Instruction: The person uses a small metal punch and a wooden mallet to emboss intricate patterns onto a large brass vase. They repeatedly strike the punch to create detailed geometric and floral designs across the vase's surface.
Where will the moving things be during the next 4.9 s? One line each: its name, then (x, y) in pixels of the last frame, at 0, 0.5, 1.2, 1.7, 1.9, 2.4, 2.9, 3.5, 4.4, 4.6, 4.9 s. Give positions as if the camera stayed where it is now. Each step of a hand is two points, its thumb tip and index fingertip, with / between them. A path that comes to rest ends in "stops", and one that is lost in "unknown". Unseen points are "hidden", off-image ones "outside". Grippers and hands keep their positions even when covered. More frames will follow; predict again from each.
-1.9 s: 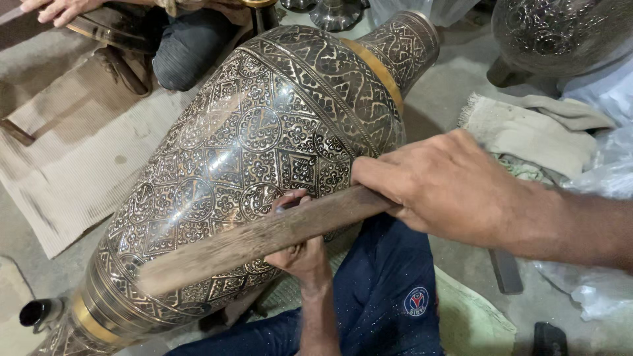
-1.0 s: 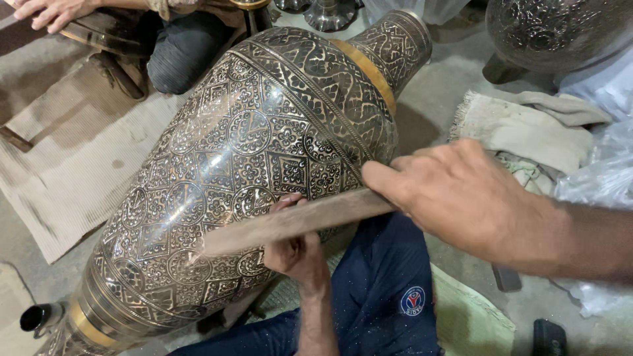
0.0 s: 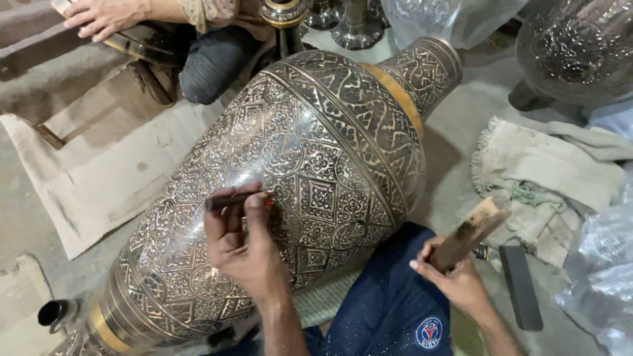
wooden mallet stick: (467, 235) (448, 127) (304, 143) (257, 148) (252, 151) (271, 162) (248, 161) (246, 167) (280, 174) (272, 178) (236, 178)
small metal punch: (237, 200) (268, 174) (278, 191) (275, 187) (275, 190) (281, 198) (280, 194) hidden hidden hidden hidden
left hand: (254, 200)/(235, 189) (281, 176)/(260, 161) (282, 178)/(270, 168) (280, 177)/(275, 172) (280, 177)/(270, 167) (285, 178)/(273, 169) (285, 181)/(275, 174) (286, 180)/(277, 174) (291, 186)/(290, 183) (291, 185)/(288, 181) (292, 185)/(284, 179)
right hand: (414, 261)/(423, 254) (469, 198)/(466, 169) (390, 133)/(370, 98) (354, 118)/(347, 93) (346, 117)/(323, 91) (342, 118)/(332, 102) (333, 127)/(319, 105) (331, 133)/(326, 114) (323, 135)/(336, 119) stops

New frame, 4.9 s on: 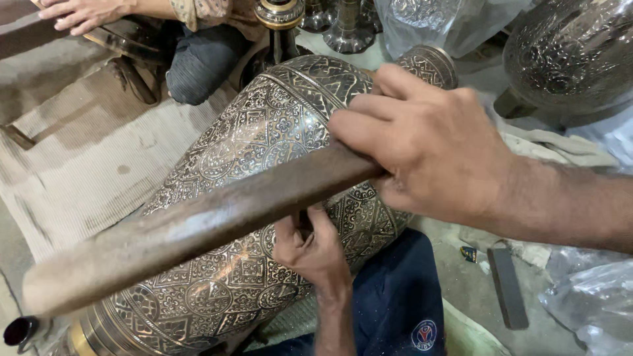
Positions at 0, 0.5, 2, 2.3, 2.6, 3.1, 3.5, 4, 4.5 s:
wooden mallet stick: (262, 198) (318, 188) (331, 190) (312, 211) (335, 188) (308, 217) (325, 214) (393, 139) (460, 238)
small metal punch: hidden hidden hidden hidden hidden hidden hidden (228, 202) (363, 167)
left hand: (309, 200)/(300, 193) (312, 203)/(302, 192) (312, 208)/(303, 196) (313, 207)/(307, 197) (317, 210)/(306, 196) (321, 211)/(312, 196) (320, 210)/(316, 201) (245, 200)/(228, 192) (369, 182)/(366, 151)
right hand: (353, 154)/(364, 141) (361, 150)/(368, 144) (370, 149)/(375, 148) (360, 156)/(374, 153) (369, 154)/(377, 149) (362, 165)/(376, 152) (363, 168)/(379, 154) (445, 186)/(452, 166) (412, 266)/(420, 261)

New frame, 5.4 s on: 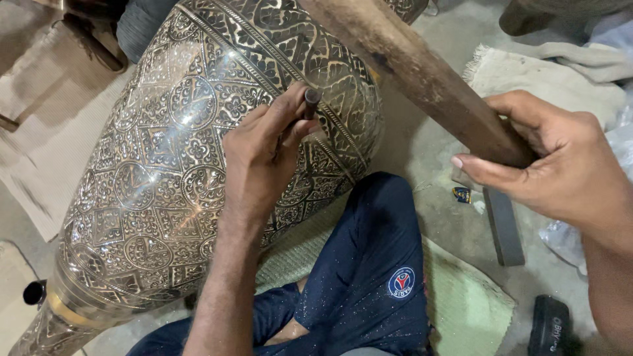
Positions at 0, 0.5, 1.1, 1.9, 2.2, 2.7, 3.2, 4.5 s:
wooden mallet stick: (430, 79) (377, 74) (402, 63) (384, 74) (358, 83) (359, 103) (397, 74) (350, 124)
small metal punch: (310, 105) (312, 106) (310, 107) (312, 111) (310, 113) (308, 119) (316, 119) hidden
left hand: (315, 122)/(307, 85) (316, 126)/(308, 92) (316, 130)/(306, 97) (313, 129)/(305, 97) (313, 129)/(306, 98) (315, 130)/(306, 105) (306, 134)/(307, 107) (301, 137)/(306, 129)
right hand: (462, 166)/(470, 120) (443, 142)/(449, 114) (435, 146)/(442, 114) (435, 151)/(443, 117) (426, 147)/(438, 116) (428, 145)/(432, 116) (419, 151)/(426, 130) (423, 157)/(434, 144)

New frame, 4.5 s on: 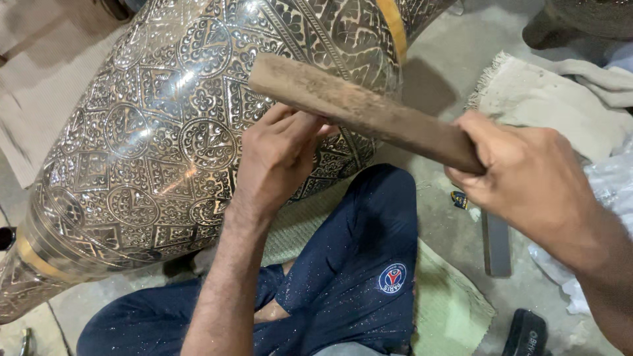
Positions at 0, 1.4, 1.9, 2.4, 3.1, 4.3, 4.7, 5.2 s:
wooden mallet stick: (374, 115) (361, 123) (361, 101) (355, 113) (446, 176) (338, 161) (333, 162) (283, 192)
small metal punch: hidden hidden (327, 128) (303, 134) (270, 144) hidden hidden (276, 148)
left hand: (322, 121)/(330, 112) (321, 136)/(314, 134) (309, 139)/(320, 112) (313, 142)/(316, 131) (285, 142)/(255, 131) (289, 149)/(283, 145) (293, 152)/(286, 148) (278, 146)/(286, 136)
right hand: (445, 159)/(458, 148) (429, 170)/(441, 157) (420, 164)/(433, 152) (422, 170)/(432, 146) (377, 210)/(388, 200) (443, 174)/(436, 148) (423, 166)/(412, 139) (431, 175)/(425, 151)

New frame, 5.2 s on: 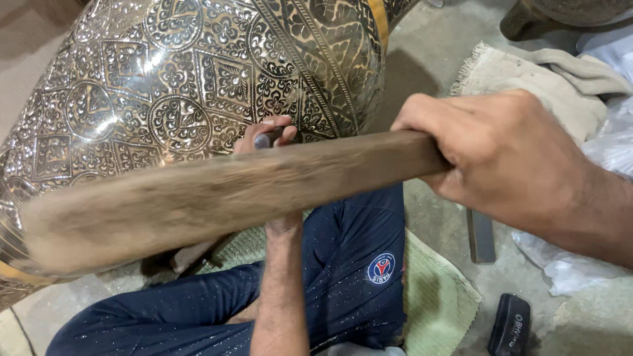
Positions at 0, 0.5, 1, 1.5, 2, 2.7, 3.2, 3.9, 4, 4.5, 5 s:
wooden mallet stick: (277, 182) (332, 153) (299, 168) (339, 147) (328, 150) (366, 142) (467, 130) (432, 124) (431, 110) (346, 81) (286, 116)
small metal punch: (269, 137) (276, 132) (279, 132) hidden hidden hidden (141, 119) (201, 126) (207, 126) (218, 127) (220, 132)
left hand: (271, 135)/(280, 125) (292, 144)/(273, 142) (295, 142)/(279, 139) (303, 138)/(300, 131) (288, 148)/(281, 134) (292, 150)/(296, 147) (168, 130)/(149, 107) (207, 144)/(191, 107) (214, 147)/(199, 110) (218, 144)/(206, 115) (215, 143)/(207, 118)
right hand: (430, 164)/(424, 139) (431, 161)/(426, 136) (437, 158)/(428, 135) (428, 149)/(423, 131) (425, 157)/(426, 136) (436, 165)/(441, 148) (415, 177)/(430, 167) (401, 196)/(402, 180) (401, 192)/(404, 172) (356, 166)/(369, 121) (348, 149)/(341, 121)

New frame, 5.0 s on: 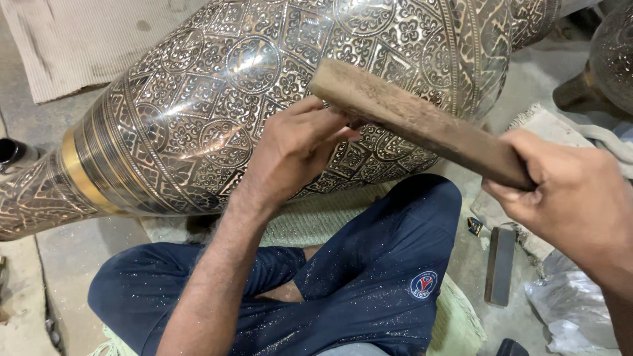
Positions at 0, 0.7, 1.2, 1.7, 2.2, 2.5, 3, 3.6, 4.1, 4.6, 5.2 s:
wooden mallet stick: (427, 126) (469, 104) (432, 125) (425, 133) (427, 123) (407, 140) (434, 123) (437, 127) (410, 145) (398, 136) (401, 137)
small metal punch: (365, 123) (363, 128) (365, 129) (362, 132) (359, 134) (357, 135) (355, 138) (355, 141) (353, 142) (351, 146) (346, 151)
left hand: (350, 131)/(363, 107) (345, 137)/(358, 117) (345, 137)/(364, 113) (346, 145)/(357, 123) (344, 147)/(352, 130) (344, 149)/(357, 126) (340, 148)/(352, 129) (339, 149)/(352, 132) (335, 153)/(344, 136) (336, 155)/(345, 140) (325, 155)/(341, 139)
right hand: (485, 171)/(488, 145) (466, 180)/(473, 142) (464, 180)/(479, 171) (465, 185)/(477, 174) (447, 186)/(460, 175) (454, 183)/(466, 169) (447, 184)/(463, 174) (443, 185)/(455, 176) (437, 187)/(444, 171) (425, 186)/(449, 133) (421, 187)/(435, 136)

